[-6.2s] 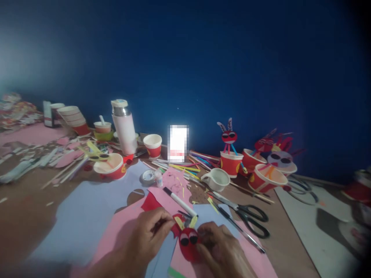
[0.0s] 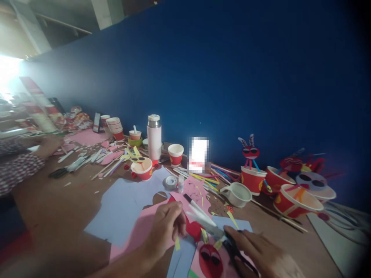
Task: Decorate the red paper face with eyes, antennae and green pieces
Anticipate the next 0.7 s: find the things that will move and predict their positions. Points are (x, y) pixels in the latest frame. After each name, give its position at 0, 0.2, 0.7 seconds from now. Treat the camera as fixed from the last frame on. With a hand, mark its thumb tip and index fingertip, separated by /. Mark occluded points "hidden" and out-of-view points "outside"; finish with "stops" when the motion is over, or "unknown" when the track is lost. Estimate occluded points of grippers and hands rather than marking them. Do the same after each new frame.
black-handled scissors: (225, 239) (243, 220) (248, 225)
yellow paper strip: (177, 242) (178, 240) (176, 235)
left hand: (183, 204)/(185, 226) (177, 196)/(174, 223) (179, 187)/(176, 176)
right hand: (238, 251)/(225, 229) (254, 231)/(240, 211) (268, 238)/(253, 232)

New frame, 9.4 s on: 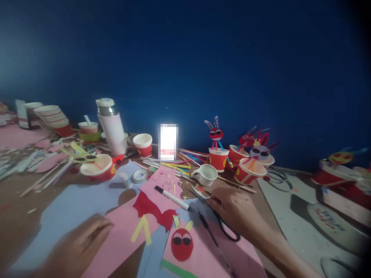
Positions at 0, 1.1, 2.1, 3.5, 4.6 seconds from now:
yellow paper strip: (137, 229) (137, 229) (137, 229) (179, 226) (169, 242)
yellow paper strip: (147, 230) (146, 237) (163, 277) (192, 237) (187, 240)
right hand: (211, 199)/(214, 207) (200, 219)/(198, 225) (171, 269)/(174, 270) (187, 220)/(191, 220) (188, 229)/(189, 233)

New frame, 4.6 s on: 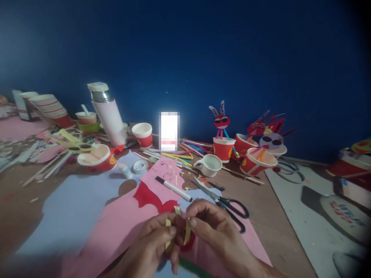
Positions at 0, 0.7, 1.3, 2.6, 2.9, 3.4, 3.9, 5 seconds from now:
yellow paper strip: (168, 232) (162, 226) (170, 233) (176, 240) (177, 236) (177, 240) (180, 233) (175, 226)
yellow paper strip: (187, 232) (182, 227) (184, 237) (189, 238) (185, 235) (183, 237) (188, 235) (190, 225)
left hand: (180, 230)/(184, 232) (182, 228)/(176, 237) (164, 201)/(187, 208) (167, 208)/(189, 205) (163, 209)/(183, 202) (164, 215)/(184, 202) (177, 221)/(185, 211) (179, 231)/(179, 242)
right hand: (189, 221)/(190, 225) (190, 216)/(185, 213) (182, 222)/(182, 231) (188, 224)/(186, 232) (186, 225)/(181, 228) (186, 227)/(188, 235) (186, 224)/(190, 230) (188, 212)/(192, 220)

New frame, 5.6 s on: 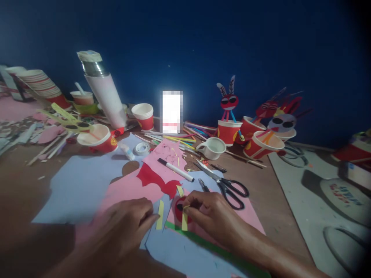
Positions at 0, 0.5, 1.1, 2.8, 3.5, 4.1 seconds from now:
red paper face with eyes and yellow antennae: (182, 209) (182, 209) (182, 209) (185, 199) (211, 160) (217, 158)
yellow paper strip: (185, 219) (209, 185) hidden hidden (237, 202) (237, 202)
left hand: (158, 215)/(151, 225) (177, 224)/(189, 225) (179, 215)/(187, 218) (175, 197)/(174, 199) (150, 167)/(148, 182) (155, 174)/(149, 185)
right hand: (190, 207)/(184, 214) (219, 184)/(215, 187) (224, 190)/(220, 191) (192, 191)/(200, 194) (222, 159)/(226, 168) (229, 157)/(232, 163)

